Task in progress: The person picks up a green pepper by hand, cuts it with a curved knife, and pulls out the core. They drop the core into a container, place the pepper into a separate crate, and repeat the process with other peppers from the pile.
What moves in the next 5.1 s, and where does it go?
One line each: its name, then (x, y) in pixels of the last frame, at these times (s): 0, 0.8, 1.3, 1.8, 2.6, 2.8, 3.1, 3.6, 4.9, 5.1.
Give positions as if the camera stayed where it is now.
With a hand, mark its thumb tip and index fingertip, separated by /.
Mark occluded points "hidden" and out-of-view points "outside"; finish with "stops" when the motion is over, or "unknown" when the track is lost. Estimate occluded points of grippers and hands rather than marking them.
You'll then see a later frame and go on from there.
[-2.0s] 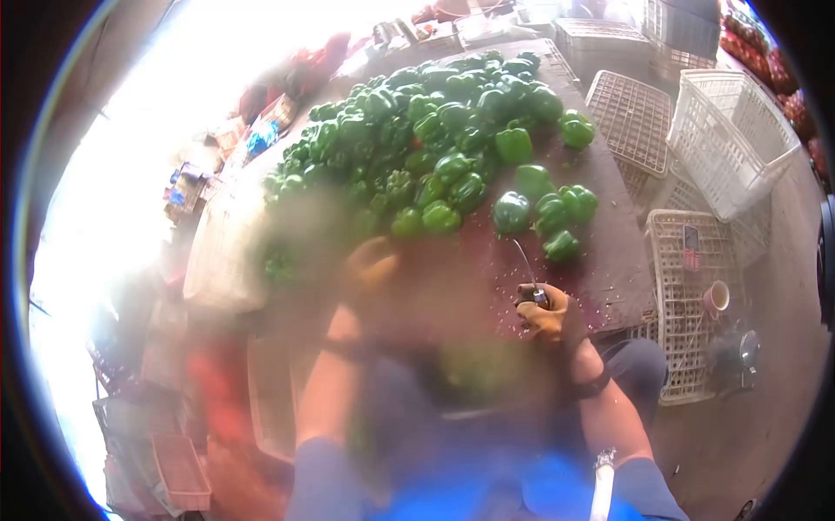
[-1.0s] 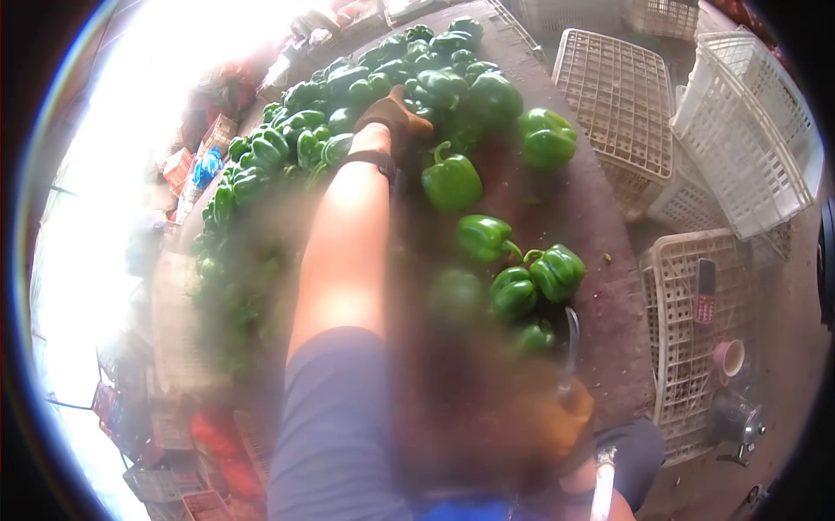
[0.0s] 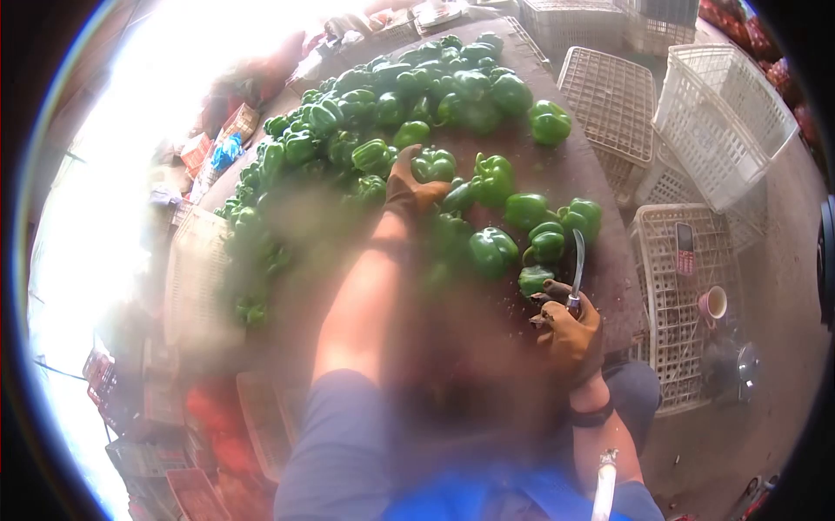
curved knife: (578, 276) (502, 322) (485, 340) (507, 341) (509, 323) (508, 320) (504, 321) (499, 318) (494, 304) (496, 305)
green bell pepper: (433, 167) (469, 344) (471, 341) (452, 347) (477, 359) (477, 359) (475, 355) (481, 349) (467, 351) (469, 353)
left hand: (451, 184)/(420, 147) (484, 368)/(461, 325) (482, 360)/(448, 326) (453, 361)/(447, 334) (478, 385)/(483, 348) (476, 385)/(487, 351) (479, 378)/(482, 343) (486, 371)/(478, 342) (445, 355)/(452, 332) (452, 363)/(461, 335)
right hand: (551, 302)/(549, 286) (496, 345)/(492, 334) (490, 353)/(487, 327) (494, 372)/(502, 347) (490, 368)/(486, 339) (491, 364)/(488, 337) (486, 362)/(488, 332) (485, 358)/(489, 332) (475, 339)/(487, 325) (475, 341)/(488, 325)

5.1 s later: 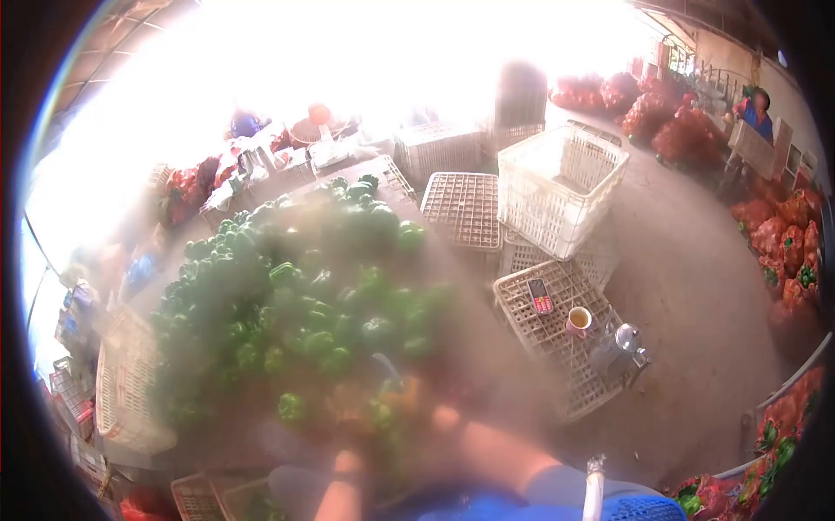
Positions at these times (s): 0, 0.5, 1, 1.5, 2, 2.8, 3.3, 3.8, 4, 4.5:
green bell pepper: (380, 410) (366, 403) (369, 399) (370, 397) (373, 394) (372, 398) (373, 392) (371, 402) (380, 394) (374, 402)
left hand: (367, 418)/(368, 393) (400, 425)/(381, 402) (402, 416)/(388, 406) (404, 429)/(393, 408) (404, 427)/(397, 410) (392, 416)/(384, 403) (388, 416)/(382, 405) (378, 421)/(378, 406) (376, 421)/(373, 403) (363, 415)/(336, 396)

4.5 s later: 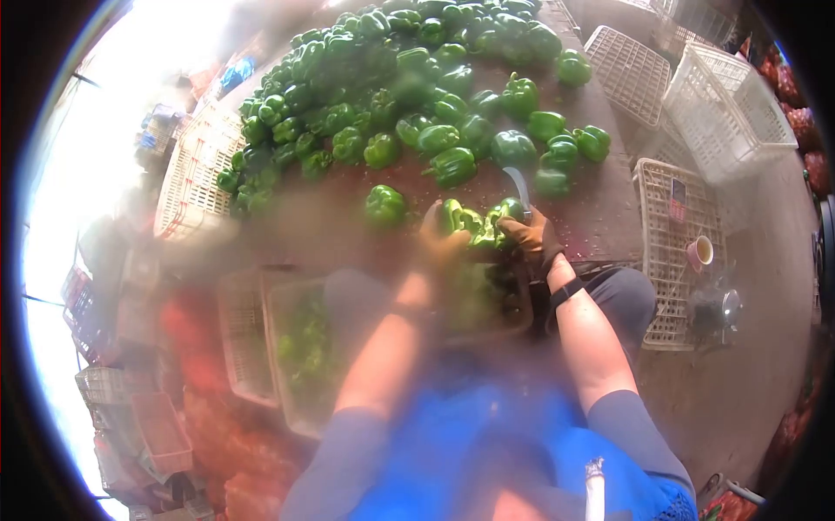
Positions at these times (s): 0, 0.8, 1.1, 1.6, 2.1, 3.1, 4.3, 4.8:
curved knife: (522, 193) (520, 192) (513, 191) (505, 192) (550, 160) hidden (583, 168) (553, 185)
green bell pepper: (481, 223) (480, 222) (473, 215) (255, 256) hidden hidden hidden hidden
green bell pepper: (513, 150) (513, 150) (513, 150) (513, 150) (513, 150) (513, 150) (516, 150) (512, 176)
left hand: (464, 233)/(439, 202) (464, 228)/(440, 202) (496, 231)/(444, 197) (246, 276)/(255, 252) (263, 284)/(281, 251) outside/(675, 516) (518, 173)/(508, 135) (521, 188)/(514, 153)
right hand: (499, 220)/(504, 209) (498, 219)/(503, 209) (505, 228)/(496, 209) (495, 223)/(487, 203) (528, 204)/(526, 173) (569, 191)/(570, 178) (565, 187)/(569, 176) (553, 190)/(552, 177)

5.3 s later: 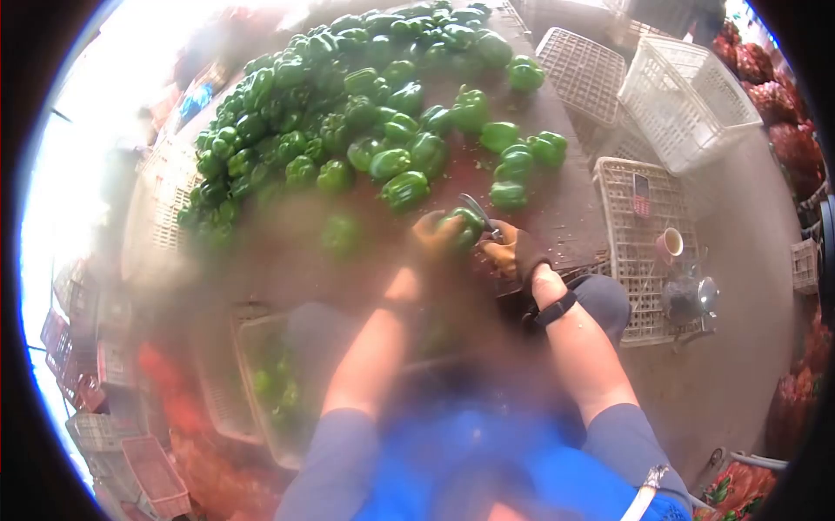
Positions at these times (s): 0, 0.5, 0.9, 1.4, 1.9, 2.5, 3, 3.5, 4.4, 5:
curved knife: (483, 216) (481, 222) (476, 243) (493, 207) (509, 194) (518, 188) (494, 199) (481, 206) (477, 192) (448, 222)
green bell pepper: (462, 228) (458, 224) (450, 215) (466, 231) (467, 237) (467, 230) (469, 250) (457, 257) (461, 251) (336, 273)
left hand: (460, 217)/(452, 213) (464, 236)/(435, 204) (450, 220)/(433, 211) (465, 232)/(463, 220) (457, 244)/(461, 226) (488, 252)/(459, 208) (456, 235)/(468, 222) (438, 243)/(444, 230) (438, 246)/(433, 235) (286, 276)/(311, 252)
right hand: (479, 243)/(480, 226) (477, 245)/(475, 217) (479, 268)/(478, 240) (473, 242)/(474, 227) (494, 228)/(485, 223) (487, 224)/(492, 214) (478, 249)/(477, 219) (467, 248)/(466, 231) (466, 240)/(467, 229) (449, 272)/(442, 252)

